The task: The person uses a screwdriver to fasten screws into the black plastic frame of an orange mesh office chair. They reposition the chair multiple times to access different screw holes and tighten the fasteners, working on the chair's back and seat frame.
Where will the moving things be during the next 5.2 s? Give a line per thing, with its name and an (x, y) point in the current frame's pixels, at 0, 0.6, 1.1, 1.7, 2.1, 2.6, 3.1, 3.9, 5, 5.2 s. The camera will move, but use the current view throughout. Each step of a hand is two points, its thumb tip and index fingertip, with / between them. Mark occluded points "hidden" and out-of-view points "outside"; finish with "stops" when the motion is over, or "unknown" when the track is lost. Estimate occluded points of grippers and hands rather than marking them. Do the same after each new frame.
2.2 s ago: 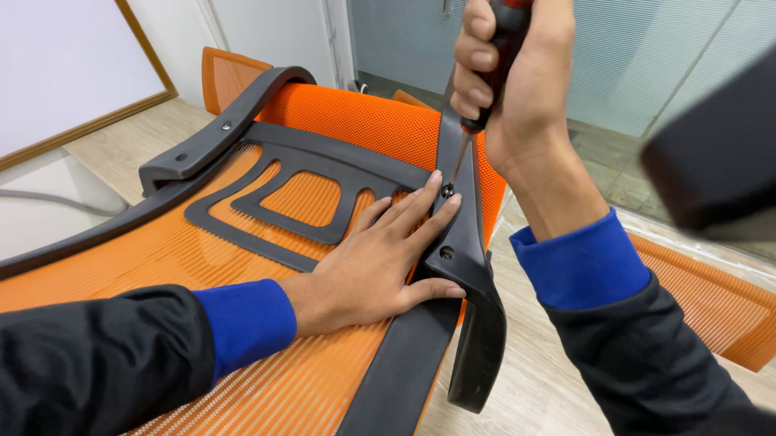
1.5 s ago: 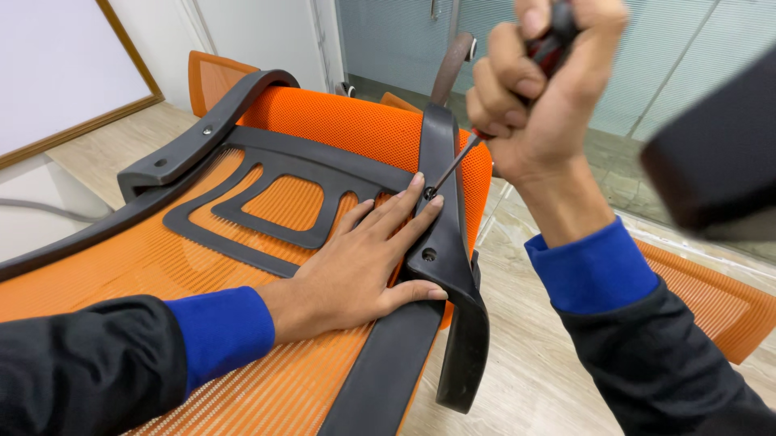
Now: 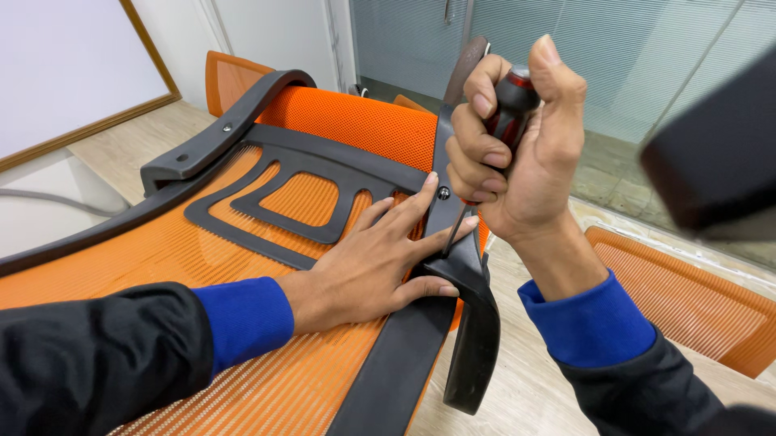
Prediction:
red and black screwdriver: (491, 163) (485, 158) (477, 156) (475, 150) (488, 166) (413, 185) (366, 197) (355, 219) (436, 195) (456, 248)
orange mesh office chair: (327, 206) (322, 208) (324, 206) (327, 204) (334, 217) (336, 202) (339, 218) (340, 240) (367, 279) (358, 290)
left hand: (452, 289)/(471, 218) (452, 289)/(470, 215) (453, 291)/(440, 189) (456, 294)/(442, 189) (456, 293)/(438, 185) (444, 308)/(410, 215) (432, 397)/(367, 283) (363, 420)/(355, 292) outside/(337, 351) outside/(334, 369)
right hand: (558, 33)/(493, 114) (563, 46)/(483, 101) (503, 109)/(501, 48) (481, 128)/(498, 60) (430, 96)/(421, 89) (361, 225)/(356, 201) (352, 225)/(348, 190) (345, 231)/(346, 208) (464, 68)/(397, 104) (487, 127)/(406, 185)

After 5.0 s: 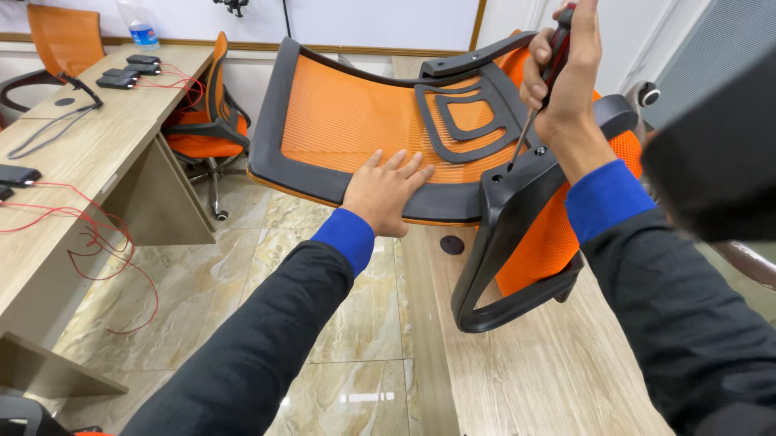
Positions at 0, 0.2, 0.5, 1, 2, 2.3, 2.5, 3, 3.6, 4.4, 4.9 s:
red and black screwdriver: (541, 92) (520, 108) (497, 118) (489, 117) (491, 116) (490, 113) (493, 114) (500, 114) (496, 115) (510, 118) (511, 116)
orange mesh office chair: (473, 139) (463, 141) (456, 144) (451, 145) (446, 142) (449, 141) (450, 142) (451, 142) (450, 143) (458, 145) (459, 142)
left hand: (394, 223)/(429, 166) (387, 224)/(420, 171) (385, 233)/(417, 180) (386, 235)/(417, 182) (381, 237)/(419, 188) (389, 234)/(424, 184) (392, 234)/(425, 184) (393, 235)/(423, 184) (392, 238)/(424, 187) (401, 235)/(432, 184) (402, 234)/(433, 183)
right hand: (596, 3)/(556, 23) (572, 26)/(519, 55) (536, 42)/(489, 65) (521, 50)/(481, 71) (533, 47)/(480, 77) (528, 41)/(473, 79) (530, 45)/(477, 76) (554, 41)/(491, 82) (544, 48)/(484, 80) (566, 54)/(503, 91) (561, 68)/(508, 107)

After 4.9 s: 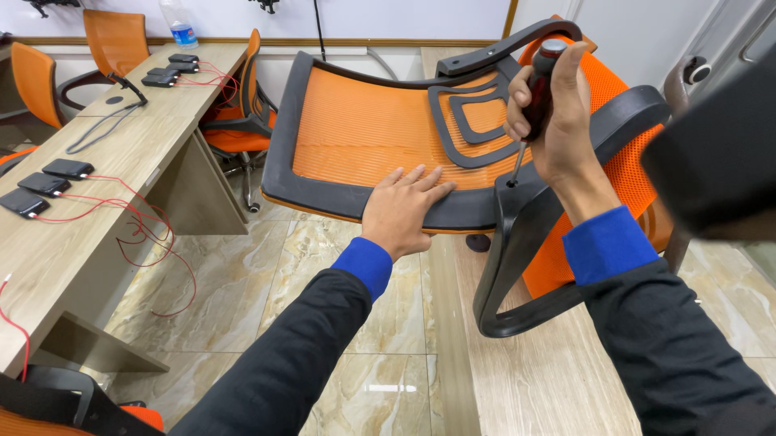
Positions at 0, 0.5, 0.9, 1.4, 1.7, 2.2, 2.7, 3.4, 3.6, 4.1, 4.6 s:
red and black screwdriver: (533, 111) (543, 107) (554, 90) (583, 77) (577, 80) (547, 86) (555, 80) (562, 64) (563, 64) (560, 69) (563, 72)
left hand: (420, 233)/(452, 182) (418, 231)/(452, 182) (417, 231)/(452, 182) (418, 234)/(450, 182) (417, 231)/(451, 183) (436, 238)/(452, 182) (456, 252)/(450, 185) (508, 263)/(471, 185) (509, 262)/(472, 186) (503, 262)/(467, 189) (503, 263)/(466, 189)
right hand: (590, 58)/(532, 102) (608, 48)/(535, 89) (595, 41)/(529, 88) (593, 53)/(542, 85) (599, 60)/(540, 83) (584, 64)/(527, 92) (586, 68)/(523, 88) (605, 72)/(547, 84) (598, 72)/(545, 79) (597, 72)/(534, 84) (598, 78)/(539, 89)

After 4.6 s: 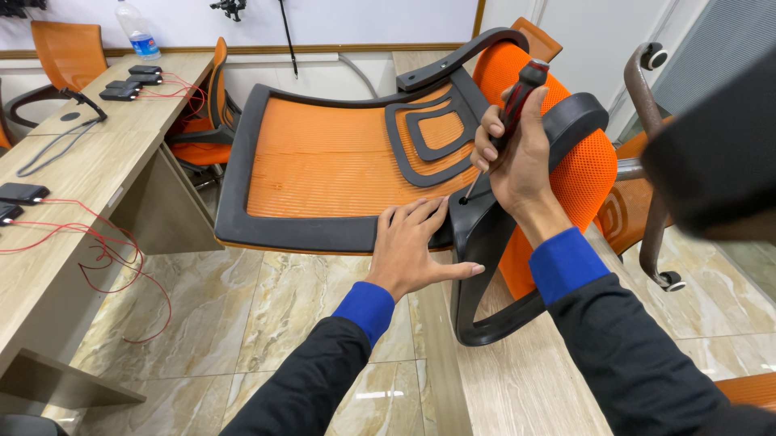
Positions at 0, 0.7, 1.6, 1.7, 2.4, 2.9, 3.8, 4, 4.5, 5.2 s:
red and black screwdriver: (504, 128) (502, 130) (501, 131) (507, 130) (604, 199) (559, 366) (522, 372) stops
orange mesh office chair: (439, 155) (438, 158) (433, 156) (432, 156) (440, 159) (446, 163) (443, 166) (440, 165) (423, 177) (380, 198)
left hand: (479, 277)/(438, 203) (477, 281)/(438, 204) (470, 262)/(434, 203) (477, 256)/(435, 200) (482, 253)/(442, 195) (483, 257)/(444, 199) (477, 262)/(441, 202) (469, 263)/(434, 202) (436, 281)/(408, 215) (437, 232)/(398, 186)
right hand: (558, 92)/(502, 103) (545, 96)/(495, 100) (552, 95)/(502, 99) (568, 94)/(519, 93) (687, 163)/(643, 160) (556, 347)/(575, 339) (583, 292)/(547, 302) (572, 277)/(538, 284) (574, 230)/(518, 218) (493, 237)/(477, 223)

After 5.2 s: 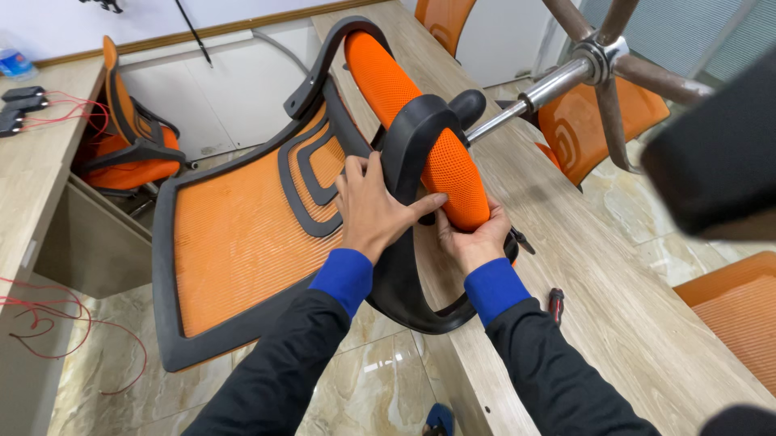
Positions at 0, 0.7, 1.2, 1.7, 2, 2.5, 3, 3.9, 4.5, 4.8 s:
orange mesh office chair: (364, 182) (366, 191) (386, 183) (388, 170) (393, 166) (389, 163) (394, 158) (394, 145) (412, 139) (413, 124)
left hand: (440, 205)/(382, 164) (420, 228)/(378, 173) (459, 213)/(420, 164) (460, 192)/(417, 132) (457, 189)/(418, 125) (444, 182)/(411, 125) (442, 173)/(407, 131) (437, 163)/(402, 123) (400, 150)/(375, 103) (378, 124)/(360, 77)
right hand: (487, 196)/(466, 186) (488, 210)/(470, 198) (515, 198)/(493, 187) (514, 184)/(490, 174) (516, 180)/(487, 175) (520, 165)/(520, 183) (505, 128)/(511, 105) (491, 130)/(496, 108) (502, 139)/(520, 119) (501, 136)/(526, 124)

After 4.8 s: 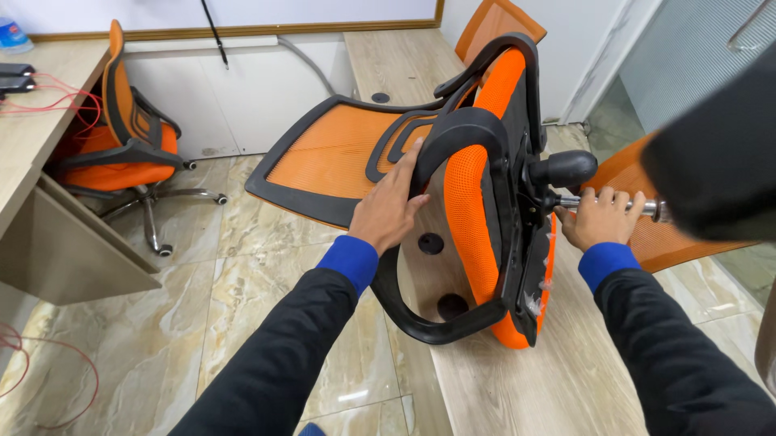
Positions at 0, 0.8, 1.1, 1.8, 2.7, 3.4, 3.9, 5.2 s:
red and black screwdriver: hidden hidden hidden hidden hidden outside outside (460, 277)
orange mesh office chair: (458, 179) (452, 144) (450, 134) (454, 139) (463, 214) stops
left hand: (428, 197)/(416, 138) (404, 129)/(401, 80) (403, 111)/(404, 66) (409, 163)/(405, 125) (484, 426)/(467, 397) outside outside (441, 256)/(442, 252)
right hand: (559, 209)/(590, 200) (534, 186)/(563, 183) (530, 189)/(553, 183) (476, 217)/(517, 189) outside outside outside (495, 254)/(518, 240)

